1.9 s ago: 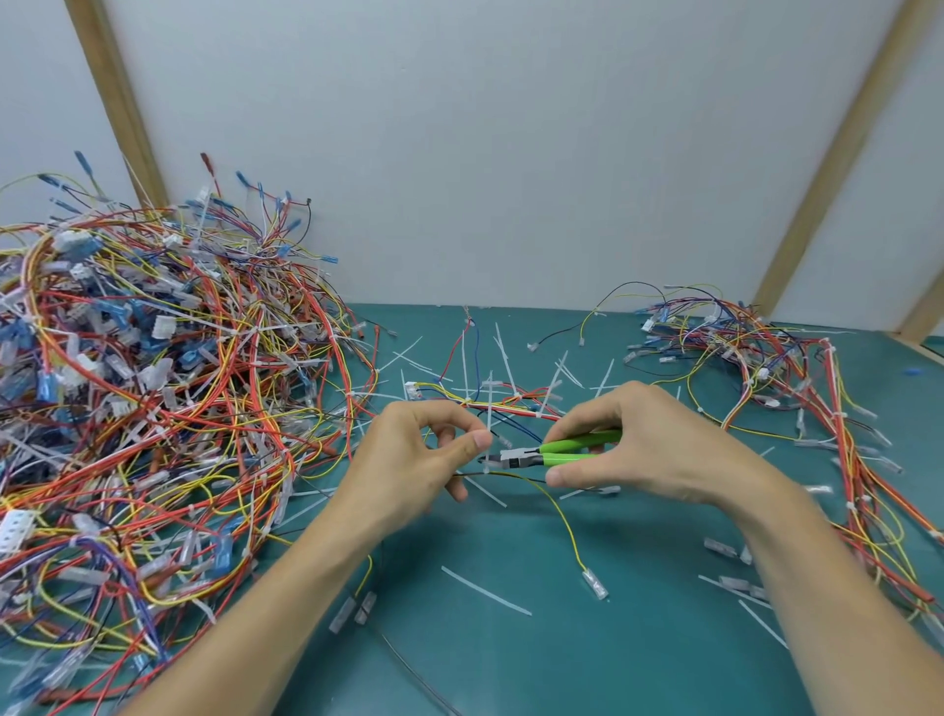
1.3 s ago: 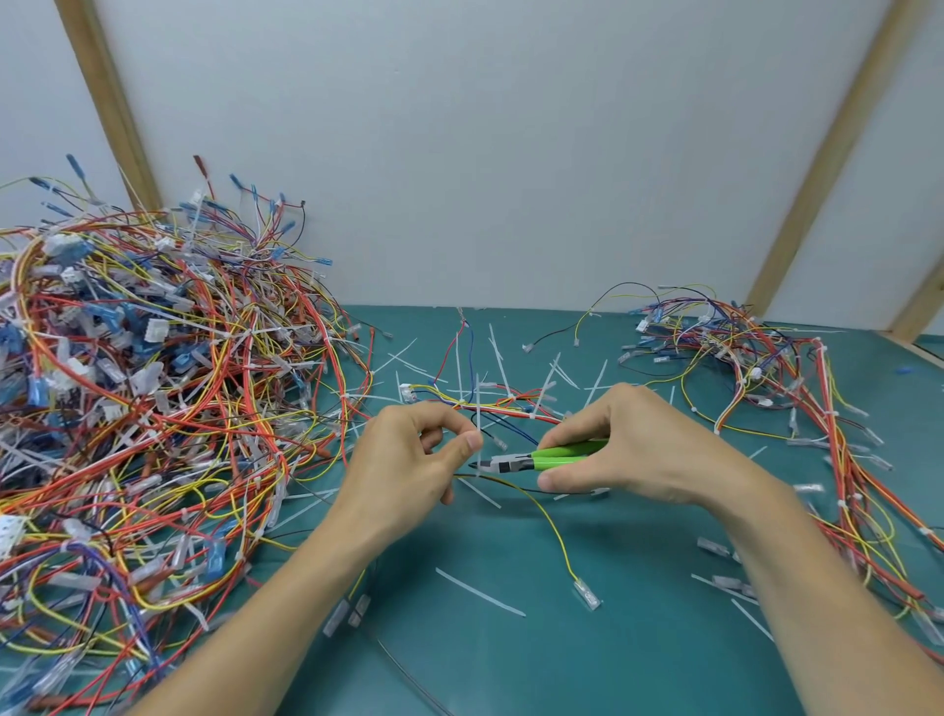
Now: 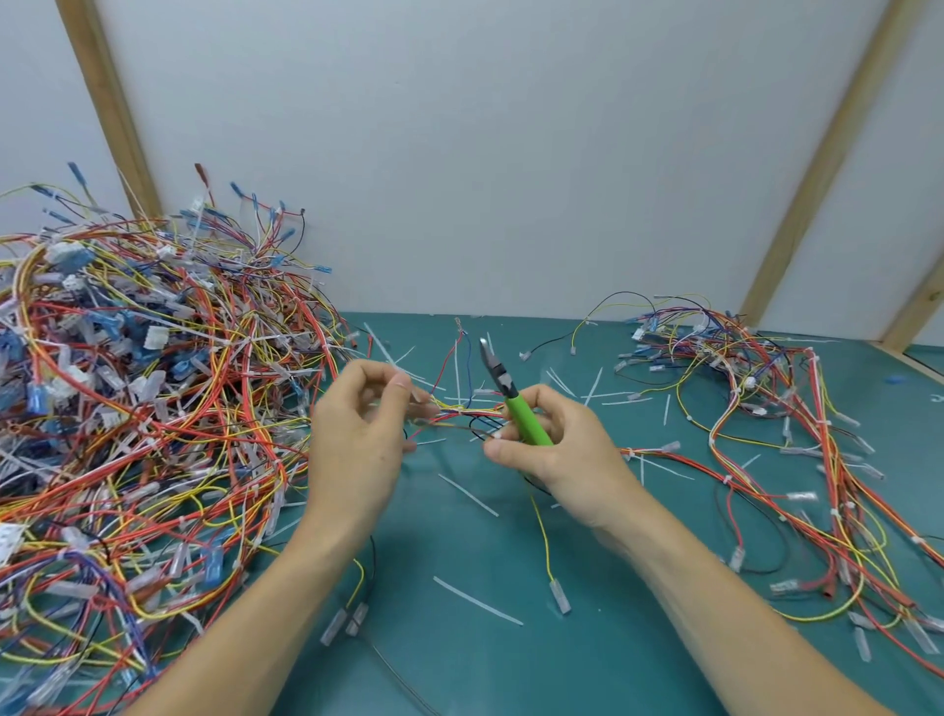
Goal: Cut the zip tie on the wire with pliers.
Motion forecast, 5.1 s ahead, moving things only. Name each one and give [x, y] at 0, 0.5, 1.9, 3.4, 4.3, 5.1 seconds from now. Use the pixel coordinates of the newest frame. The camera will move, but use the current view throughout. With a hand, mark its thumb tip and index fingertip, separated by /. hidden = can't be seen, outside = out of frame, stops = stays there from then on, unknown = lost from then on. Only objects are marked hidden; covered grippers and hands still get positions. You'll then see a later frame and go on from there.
green-handled cutting pliers: [518, 406] [599, 360] [630, 356] [573, 372] [541, 369] [537, 391]
multicolored wire harness: [479, 416] [518, 424] [564, 369] [515, 398] [493, 396] [487, 419]
left hand: [398, 377]/[406, 386] [364, 402]/[394, 428] [384, 384]/[391, 370] [465, 405]/[452, 435] [468, 406]/[463, 417] [466, 410]/[463, 430]
right hand: [483, 450]/[502, 425] [573, 386]/[584, 370] [591, 392]/[607, 367] [552, 399]/[569, 376] [519, 378]/[533, 372] [513, 413]/[526, 400]

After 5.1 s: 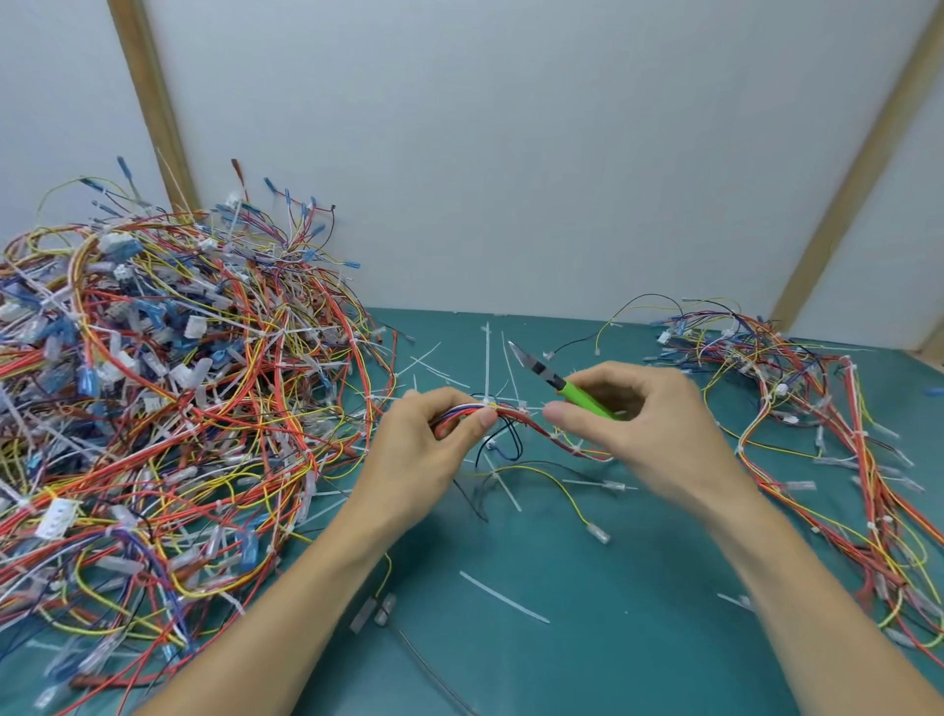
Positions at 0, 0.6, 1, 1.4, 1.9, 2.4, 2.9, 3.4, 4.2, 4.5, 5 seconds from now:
green-handled cutting pliers: [569, 390] [572, 417] [572, 427] [569, 426] [572, 410] [580, 389] [584, 402] [625, 400] [625, 346] [596, 392] [574, 423]
multicolored wire harness: [516, 416] [524, 425] [525, 432] [527, 432] [531, 425] [525, 419] [539, 429] [552, 438] [526, 450] [525, 467] [521, 466]
left hand: [495, 407]/[491, 427] [509, 420]/[504, 422] [514, 426]/[506, 425] [512, 425]/[506, 431] [510, 419]/[508, 427] [501, 410]/[506, 408] [510, 431]/[525, 423] [539, 449]/[508, 449] [486, 408]/[476, 448] [503, 421]/[481, 453] [511, 430]/[500, 442]
right hand: [545, 411]/[556, 399] [561, 446]/[568, 422] [559, 452]/[565, 427] [560, 450]/[569, 430] [561, 432]/[565, 422] [548, 428]/[568, 405] [547, 430]/[565, 422] [568, 402]/[584, 401] [604, 344]/[593, 354] [575, 410]/[562, 376] [562, 453]/[564, 416]

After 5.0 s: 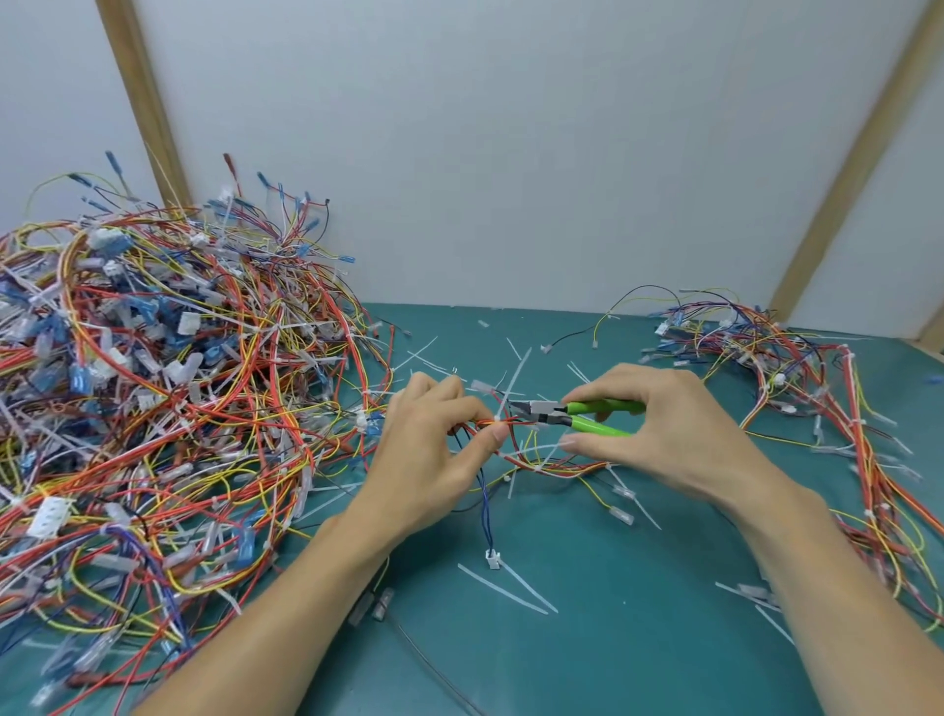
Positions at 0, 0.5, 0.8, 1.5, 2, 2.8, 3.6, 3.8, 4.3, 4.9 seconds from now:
green-handled cutting pliers: [572, 415] [565, 420] [564, 424] [564, 419] [585, 368] [537, 405] [576, 399] [597, 406] [573, 422] [568, 427]
multicolored wire harness: [519, 459] [517, 460] [517, 464] [520, 460] [531, 448] [507, 428] [521, 413] [522, 414] [519, 427] [511, 426]
left hand: [508, 423]/[498, 435] [511, 425]/[501, 436] [512, 430]/[501, 437] [508, 425]/[495, 438] [520, 426]/[493, 425] [522, 429]/[492, 393] [504, 411]/[508, 420] [502, 406]/[508, 420] [507, 427]/[507, 422] [505, 425]/[504, 428]
right hand: [560, 445]/[562, 408] [553, 449]/[555, 412] [550, 450]/[554, 418] [563, 439]/[564, 422] [557, 388]/[572, 399] [520, 422]/[535, 418] [552, 415]/[573, 408] [574, 432]/[583, 407] [554, 453]/[572, 417] [551, 449]/[578, 429]

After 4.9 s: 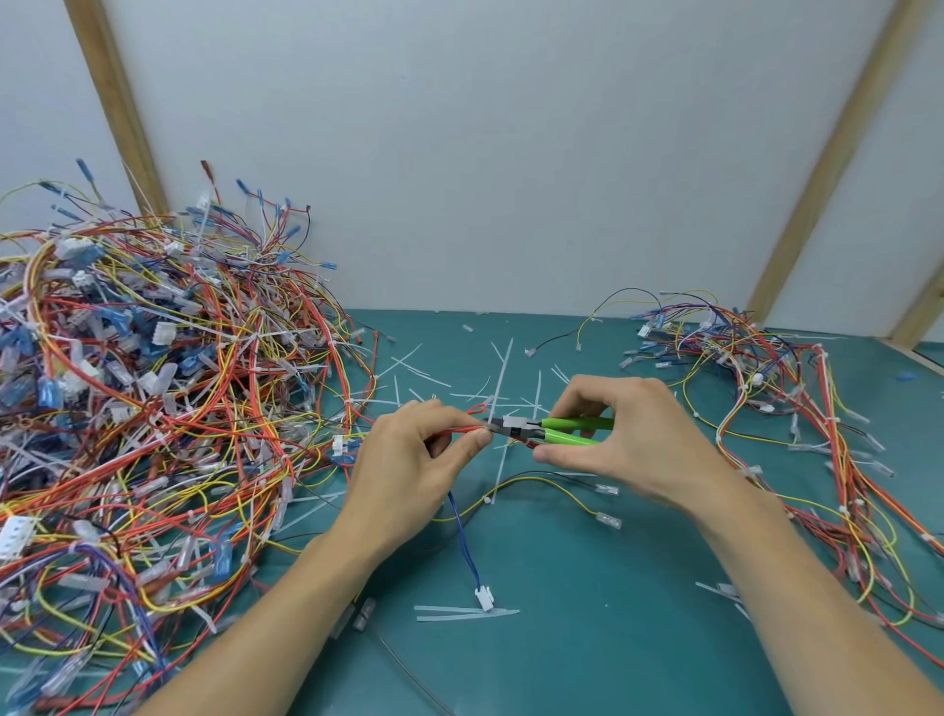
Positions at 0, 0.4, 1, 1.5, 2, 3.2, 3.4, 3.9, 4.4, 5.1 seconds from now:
green-handled cutting pliers: [549, 431] [546, 434] [546, 436] [545, 436] [548, 410] [529, 406] [535, 400] [529, 408] [547, 432] [541, 436]
left hand: [486, 430]/[486, 433] [485, 430]/[487, 434] [485, 432]/[487, 433] [483, 434]/[486, 433] [482, 423]/[483, 426] [501, 422]/[486, 410] [504, 420]/[496, 411] [499, 428]/[485, 442] [481, 422]/[468, 420] [487, 428]/[476, 426]
right hand: [533, 454]/[558, 433] [529, 455]/[563, 440] [528, 453]/[564, 441] [529, 454]/[565, 443] [524, 424]/[557, 423] [507, 426]/[529, 413] [517, 415]/[540, 404] [497, 427]/[523, 417] [526, 457]/[549, 435] [521, 458]/[548, 443]

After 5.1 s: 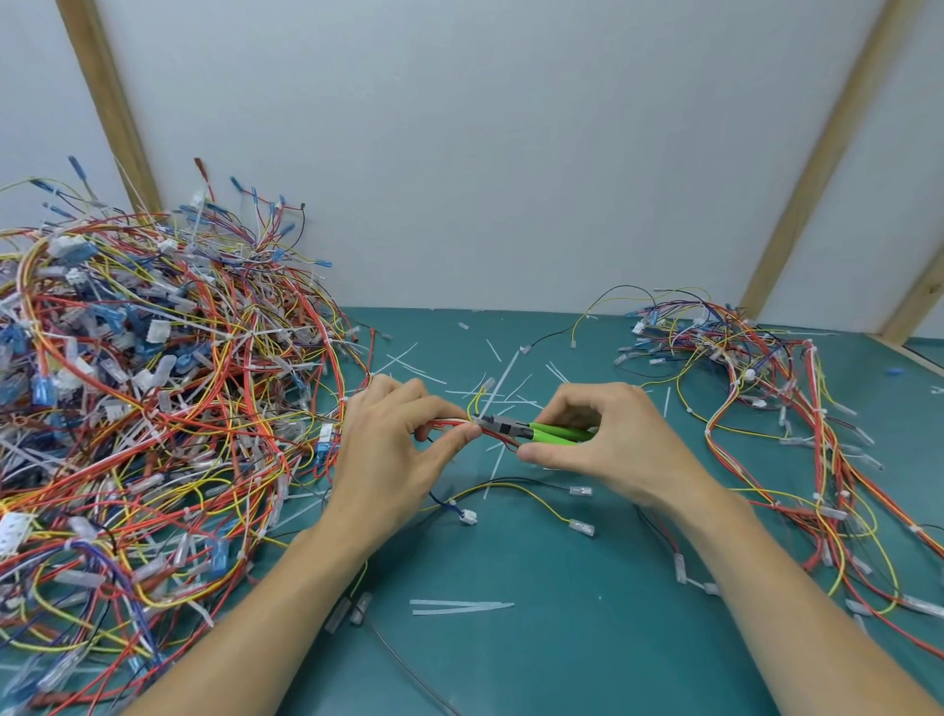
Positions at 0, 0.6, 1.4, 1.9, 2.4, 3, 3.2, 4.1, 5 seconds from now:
green-handled cutting pliers: [535, 431] [538, 435] [559, 400] [547, 423] [665, 379] [666, 377] [612, 374] [534, 412] [540, 431]
multicolored wire harness: [481, 430] [485, 432] [488, 425] [491, 402] [549, 351] [541, 392] [495, 384] [491, 436] [487, 437]
left hand: [482, 423]/[471, 422] [484, 426]/[472, 426] [483, 419]/[467, 416] [472, 382]/[461, 373] [479, 418]/[465, 360] [462, 402]/[472, 410] [373, 379]/[387, 328] [467, 417]/[452, 453] [473, 429]/[465, 448]
right hand: [515, 453]/[542, 439] [518, 451]/[547, 447] [546, 424]/[549, 419] [520, 449]/[540, 438] [627, 367]/[647, 368] [626, 366]/[645, 360] [570, 391]/[592, 379] [500, 425]/[526, 428] [522, 454]/[524, 422]

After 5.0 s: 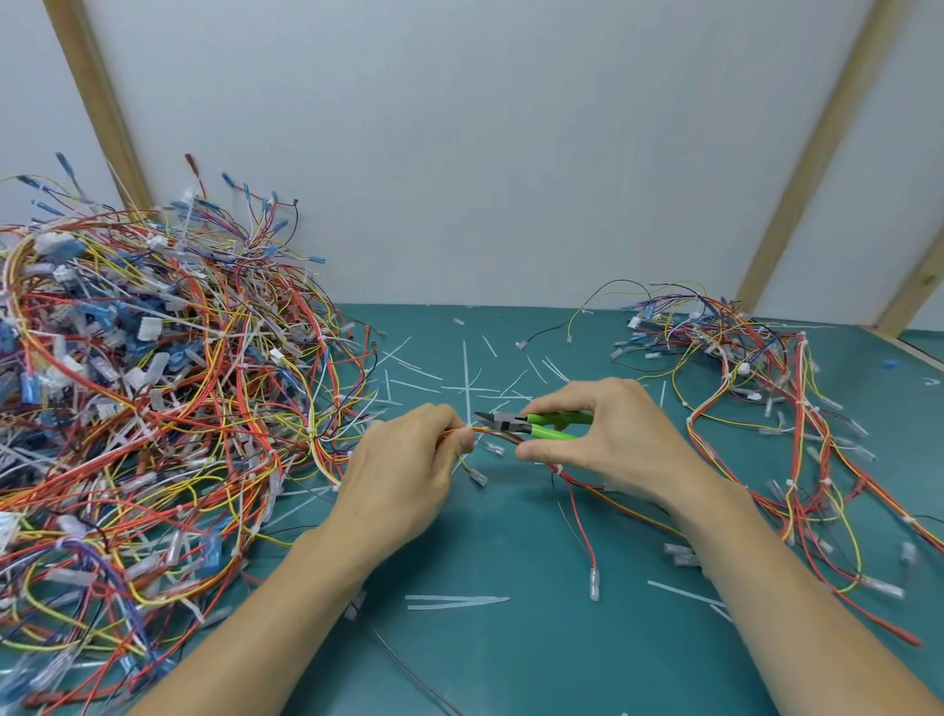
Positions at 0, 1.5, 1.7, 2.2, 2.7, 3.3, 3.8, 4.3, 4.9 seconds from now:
green-handled cutting pliers: [534, 425] [536, 447] [537, 446] [552, 415] [549, 418] [549, 401] [572, 382] [542, 398] [528, 412]
multicolored wire harness: [481, 433] [484, 448] [486, 447] [495, 442] [486, 414] [496, 432] [501, 396] [490, 424] [474, 428]
left hand: [467, 424]/[460, 443] [475, 436]/[475, 446] [475, 437]/[475, 445] [474, 435]/[472, 444] [451, 412]/[451, 425] [480, 422]/[437, 458] [466, 401]/[469, 413] [485, 390]/[467, 434] [466, 420]/[475, 446]
right hand: [516, 449]/[518, 416] [527, 465]/[538, 452] [529, 463]/[538, 450] [540, 430]/[549, 430] [531, 440]/[530, 442] [518, 429]/[515, 425] [536, 402]/[535, 403] [502, 425]/[513, 415] [497, 434]/[516, 425]

